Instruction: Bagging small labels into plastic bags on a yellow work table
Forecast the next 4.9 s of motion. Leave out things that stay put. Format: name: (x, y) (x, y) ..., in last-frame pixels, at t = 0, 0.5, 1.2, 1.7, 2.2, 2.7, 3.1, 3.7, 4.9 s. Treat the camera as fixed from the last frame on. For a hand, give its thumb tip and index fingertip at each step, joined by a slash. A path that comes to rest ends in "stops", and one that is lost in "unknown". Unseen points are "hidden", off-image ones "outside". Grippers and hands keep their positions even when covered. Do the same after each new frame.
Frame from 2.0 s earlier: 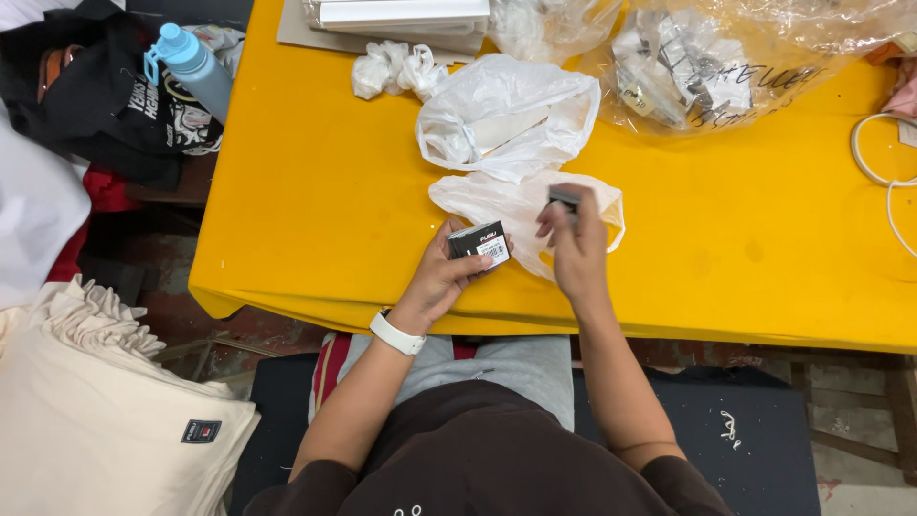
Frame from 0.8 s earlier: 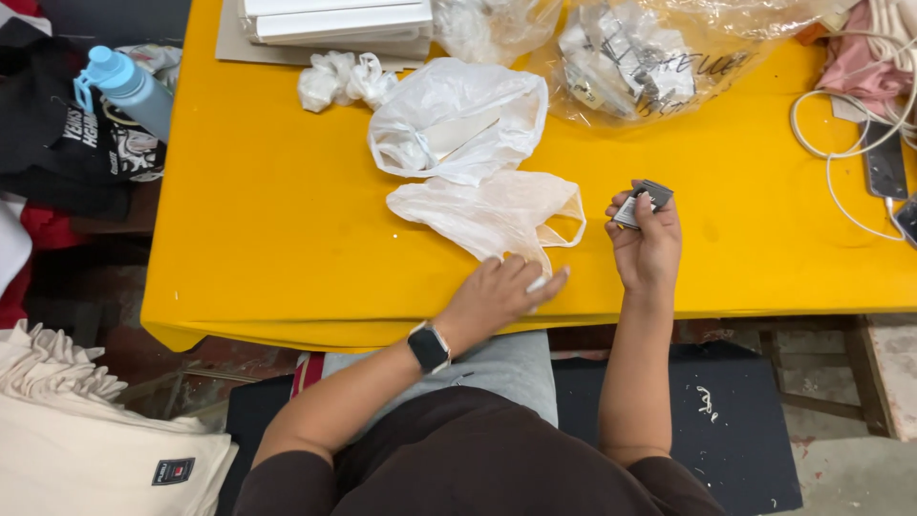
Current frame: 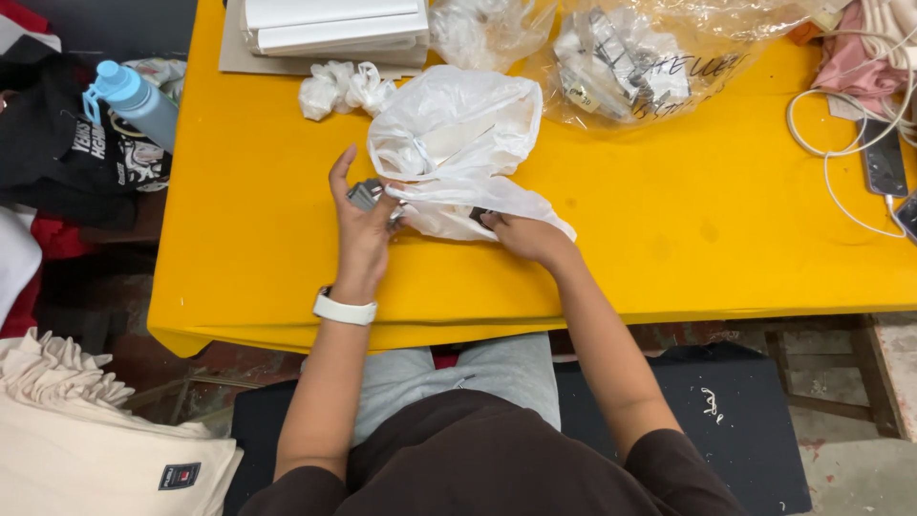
stack of black barcode labels: (368, 196) (383, 248) (428, 249) stops
small white plastic bag: (470, 206) (464, 213) (434, 208) stops
left hand: (403, 185)/(361, 159) (400, 254)/(389, 206) (447, 259)/(429, 222) (446, 257)/(428, 223) (448, 257)/(430, 223) (454, 260)/(433, 224) (450, 261)/(431, 230) stops
right hand: (483, 214)/(491, 216) (530, 250)/(517, 237) (475, 227)/(463, 205) (480, 221)/(468, 197) (485, 213)/(474, 191) (458, 235)/(455, 206) (479, 219)/(471, 196) (437, 251)/(438, 217) (455, 241)/(460, 206)

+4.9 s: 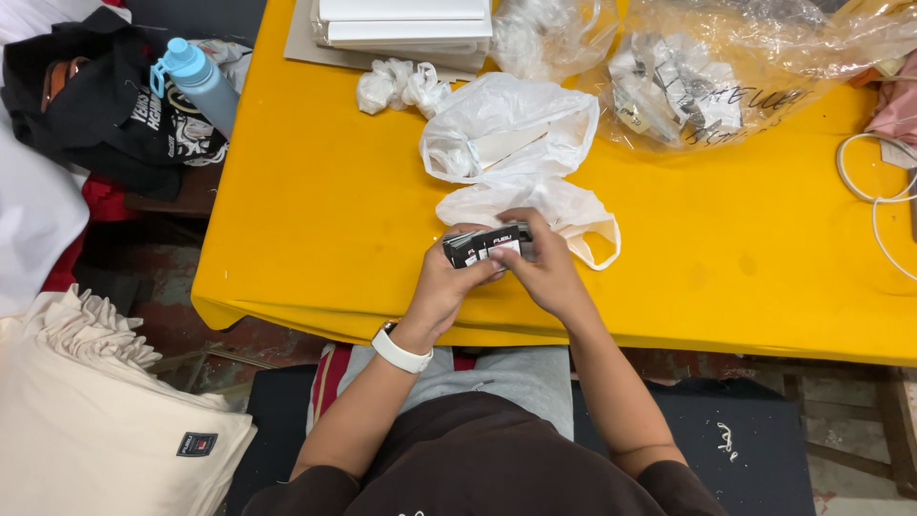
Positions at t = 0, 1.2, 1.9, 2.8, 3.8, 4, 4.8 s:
right hand: (505, 243)/(514, 209) (551, 216)/(552, 194) (490, 261)/(504, 219) (501, 256)/(509, 222) (540, 224)/(538, 204) (516, 246)/(520, 216) (550, 226)/(554, 203)

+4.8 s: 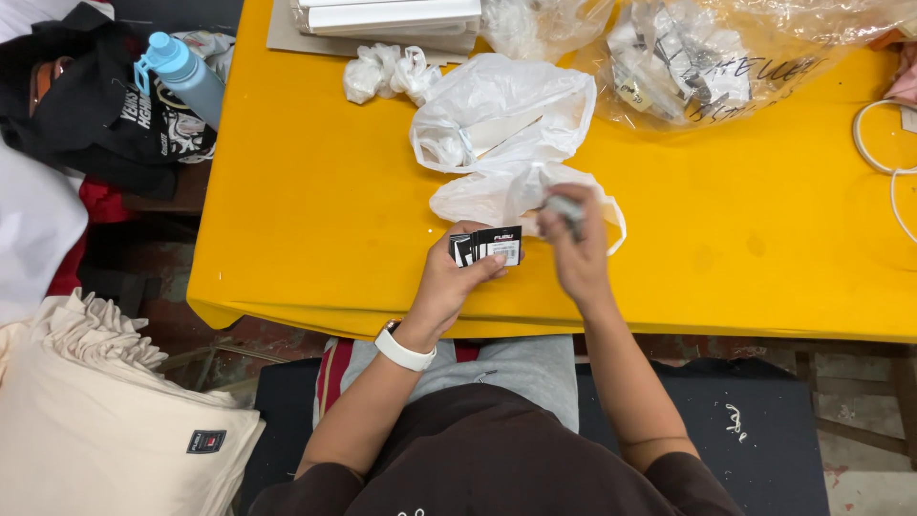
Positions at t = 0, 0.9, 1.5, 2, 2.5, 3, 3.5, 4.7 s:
stack of black barcode labels: (486, 248) (481, 248) (480, 256) (482, 258) (489, 265) (503, 260) (495, 265) (551, 229)
left hand: (506, 262)/(496, 234) (503, 259)/(497, 235) (502, 272)/(506, 238) (503, 275)/(497, 248) (494, 284)/(494, 250) (493, 280)/(489, 249) (496, 291)/(495, 265) (485, 269)/(486, 242)
right hand: (544, 217)/(548, 193) (535, 215)/(542, 186) (543, 213)/(551, 186) (525, 238)/(547, 201) (523, 262)/(520, 232) (513, 256)/(510, 224) (489, 277)/(486, 236) (528, 230)/(539, 201)

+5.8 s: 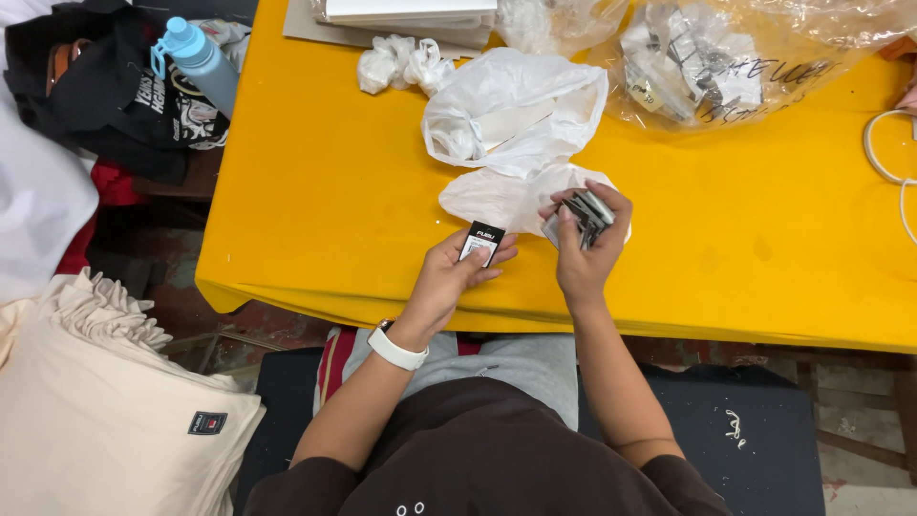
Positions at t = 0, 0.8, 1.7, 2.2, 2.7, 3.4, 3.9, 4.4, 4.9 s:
stack of black barcode labels: (586, 215) hidden (626, 162) (519, 197) hidden hidden hidden hidden hidden
small white plastic bag: (516, 198) (536, 201) (520, 198) (490, 202) (510, 195) (602, 159) (531, 236) (578, 230) (532, 219)
left hand: (492, 250)/(500, 236) (582, 258)/(589, 216) (527, 149)/(549, 126) (513, 155)/(534, 121) (576, 168)/(598, 137) (580, 248)/(568, 182) (592, 307)/(589, 250) (519, 241)/(529, 233) (522, 213)/(514, 208)
right hand: (557, 212)/(582, 187) (557, 286)/(560, 257) (604, 174)/(620, 149) (515, 207)/(534, 172) (562, 233)/(633, 134) (633, 119)/(614, 100) (547, 231)/(536, 189) (642, 204)/(635, 211) (549, 241)/(529, 235)

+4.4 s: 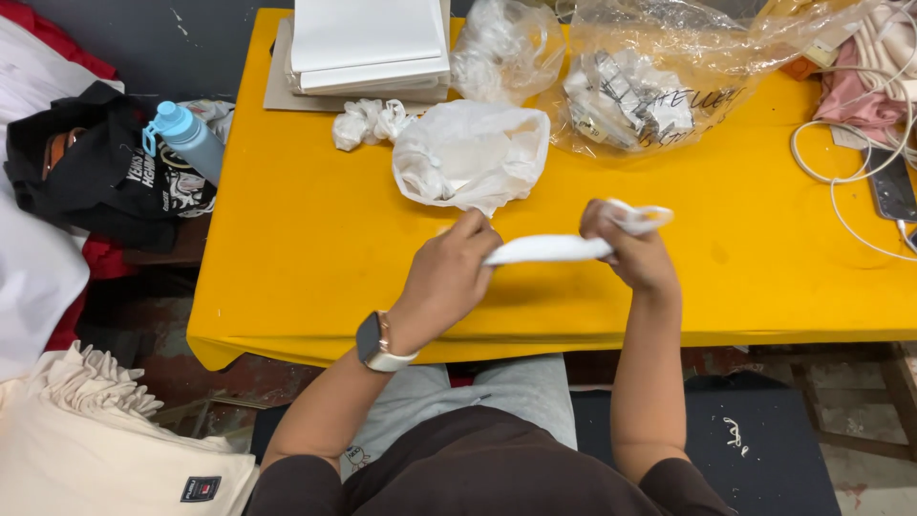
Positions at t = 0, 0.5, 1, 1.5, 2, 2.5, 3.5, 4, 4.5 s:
small white plastic bag: (542, 249) (500, 245) (494, 274) (498, 289) (350, 125) (374, 153) stops
small white plastic bag: hidden hidden hidden hidden hidden (445, 168) (458, 210) (429, 196) (480, 212)
left hand: (488, 263)/(497, 255) (492, 241)/(485, 237) (483, 263)/(483, 263) (491, 283)/(488, 281) (342, 131)/(331, 116) (430, 181)/(419, 157) (423, 186)/(435, 183) (402, 192)/(389, 173) (441, 203)/(442, 199)
right hand: (597, 221)/(592, 229) (518, 262)/(498, 258) (502, 263)/(498, 260) (477, 268)/(512, 270) (444, 175)/(448, 164) (513, 143)/(507, 137) (465, 278)/(473, 220) (506, 235)/(510, 267) (509, 205)/(522, 198)

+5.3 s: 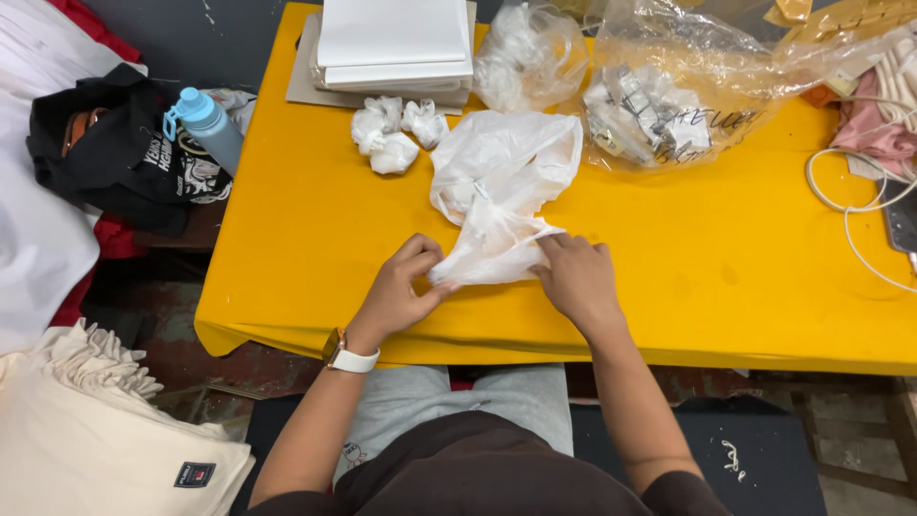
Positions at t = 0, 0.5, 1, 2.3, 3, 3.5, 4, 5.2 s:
small white plastic bag: (491, 248) (514, 243) (521, 243) (489, 214) stops
few black-and-white barcode labels: hidden hidden hidden (630, 199) (502, 249) (499, 253) (491, 257) (489, 258)
left hand: (458, 286)/(441, 280) (451, 244)/(449, 214) (487, 270)/(529, 248) (412, 212)/(418, 189) (503, 256)/(495, 248) (494, 263)/(475, 253) stops
right hand: (538, 270)/(534, 244) (598, 284)/(599, 265) (507, 265)/(514, 269) (624, 215)/(641, 207) (494, 272)/(512, 259) (508, 255)/(518, 242) (523, 252)/(527, 254) (524, 240)/(519, 223)

